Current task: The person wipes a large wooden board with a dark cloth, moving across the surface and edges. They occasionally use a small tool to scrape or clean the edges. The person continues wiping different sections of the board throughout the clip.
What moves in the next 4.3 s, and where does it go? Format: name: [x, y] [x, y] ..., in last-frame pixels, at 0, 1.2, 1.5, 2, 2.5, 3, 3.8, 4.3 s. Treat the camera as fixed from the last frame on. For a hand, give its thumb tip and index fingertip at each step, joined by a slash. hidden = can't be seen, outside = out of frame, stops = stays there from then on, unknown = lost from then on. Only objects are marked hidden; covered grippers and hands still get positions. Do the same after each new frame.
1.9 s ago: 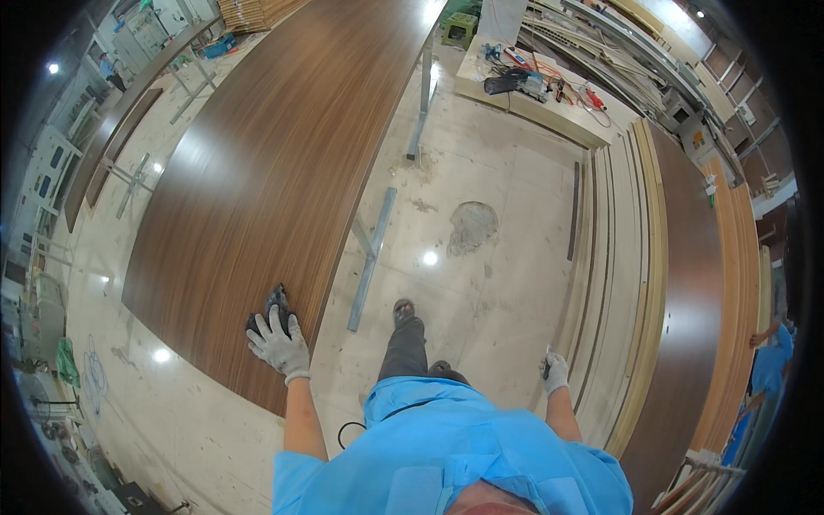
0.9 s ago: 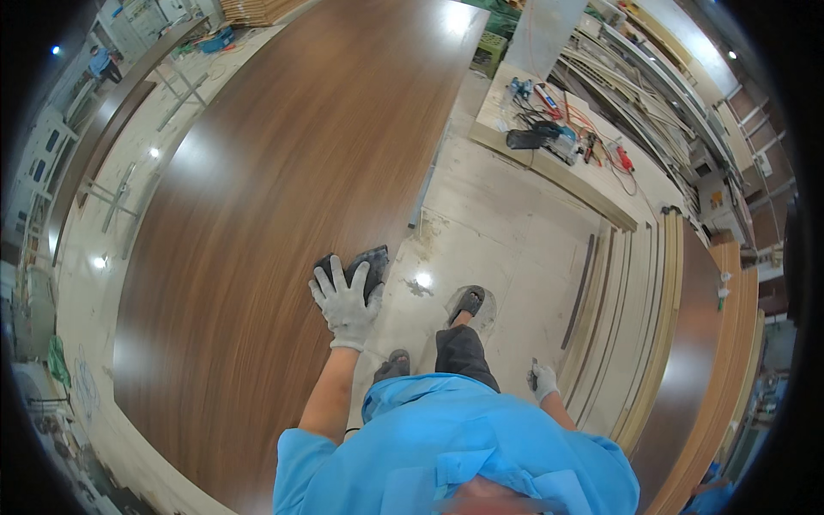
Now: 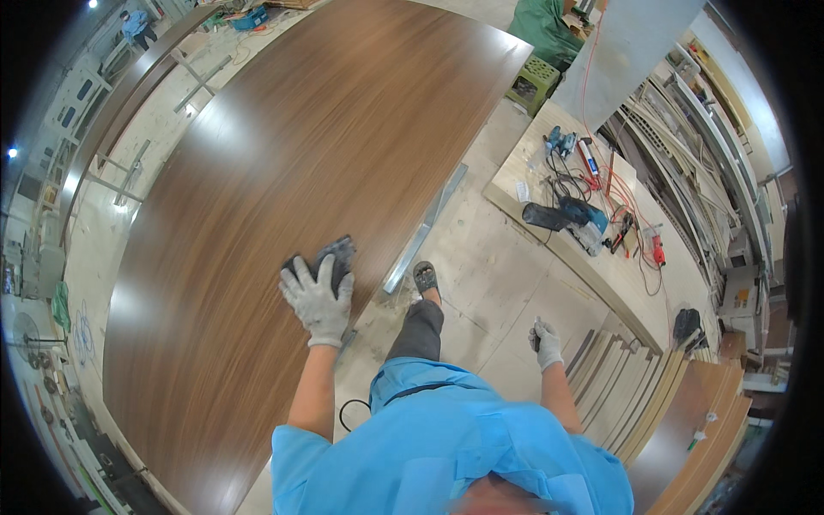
dark wiping cloth bunched with a flat strip: [327, 263] [427, 123] [507, 57] [413, 101] [452, 31] [493, 111] [482, 117] [522, 62]
small scraper blade: [534, 337] [564, 236] [569, 226] [577, 212] hidden hidden hidden hidden
left hand: [349, 276]/[326, 258] [442, 140]/[429, 121] [515, 68]/[509, 58] [430, 117]/[419, 103] [461, 39]/[455, 33] [503, 126]/[504, 118] [491, 131]/[489, 128] [527, 71]/[526, 71]
right hand: [536, 321]/[534, 323] [558, 226]/[560, 231] [578, 176]/[578, 179] [570, 201]/[571, 206] [577, 189]/[578, 192] [574, 148]/[573, 150] [544, 192]/[544, 198] [580, 203]/[580, 206]

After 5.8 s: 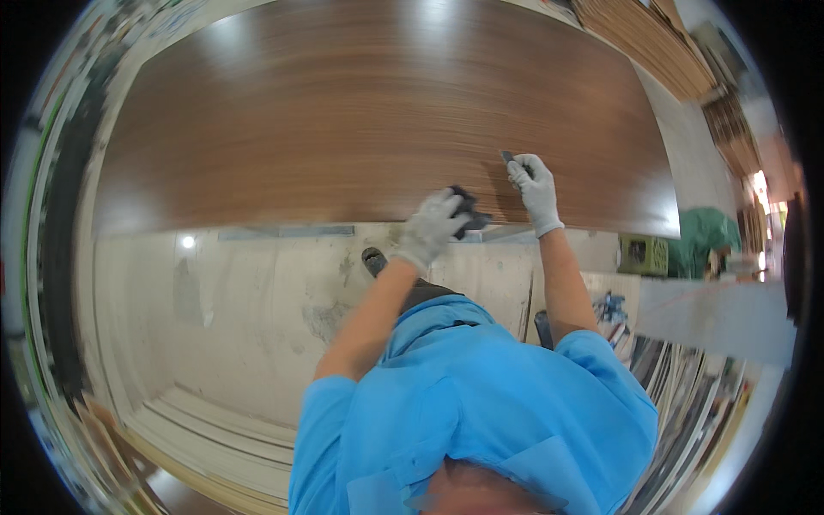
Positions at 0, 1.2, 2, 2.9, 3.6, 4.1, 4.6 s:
dark wiping cloth bunched with a flat strip: [466, 212] [170, 300] [180, 299] [141, 237] [128, 199] [142, 149] [170, 105]
small scraper blade: [509, 158] hidden [380, 185] [156, 233] [162, 164] [171, 122] [189, 96]
left hand: [456, 227]/[466, 217] [173, 300]/[171, 290] [183, 298]/[180, 294] [138, 234]/[142, 239] [129, 187]/[133, 191] [144, 139]/[145, 143] [172, 97]/[178, 100]
right hand: [509, 164]/[510, 166] [366, 202]/[366, 202] [380, 188]/[384, 187] [161, 229]/[161, 228] [132, 190]/[135, 189] [166, 124]/[174, 118] [186, 96]/[189, 98]

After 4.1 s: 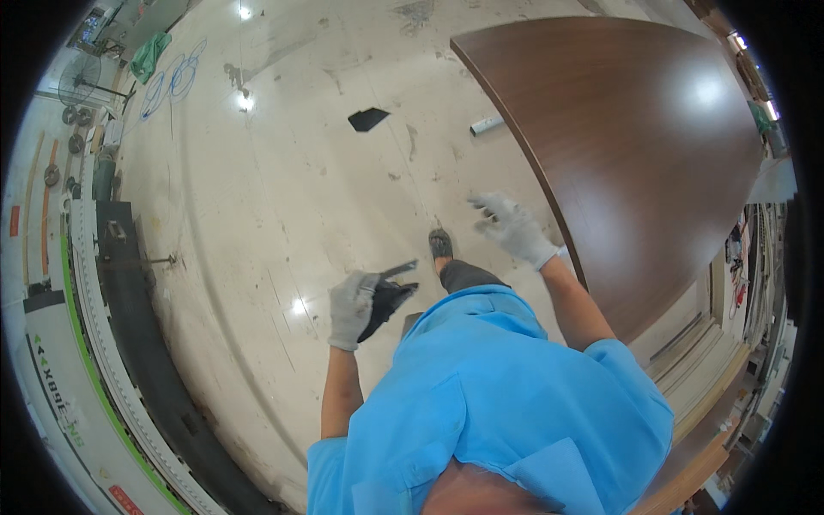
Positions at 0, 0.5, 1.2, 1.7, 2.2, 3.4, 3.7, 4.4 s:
dark wiping cloth bunched with a flat strip: [386, 296] [349, 177] [332, 189] [333, 194] [330, 118] outside outside hidden
small scraper blade: [479, 210] [383, 144] [374, 116] [376, 109] [432, 42] outside hidden hidden
black cloth piece: [368, 120] [368, 120] [368, 120] [362, 119] [411, 54] outside outside outside
left hand: [375, 275]/[373, 280] [339, 160]/[347, 162] [318, 187]/[338, 189] [324, 193]/[338, 193] [313, 114]/[332, 116] outside outside outside
right hand: [472, 221]/[469, 198] [382, 147]/[383, 148] [370, 117]/[373, 116] [372, 113]/[373, 116] [419, 45]/[425, 48] outside outside outside

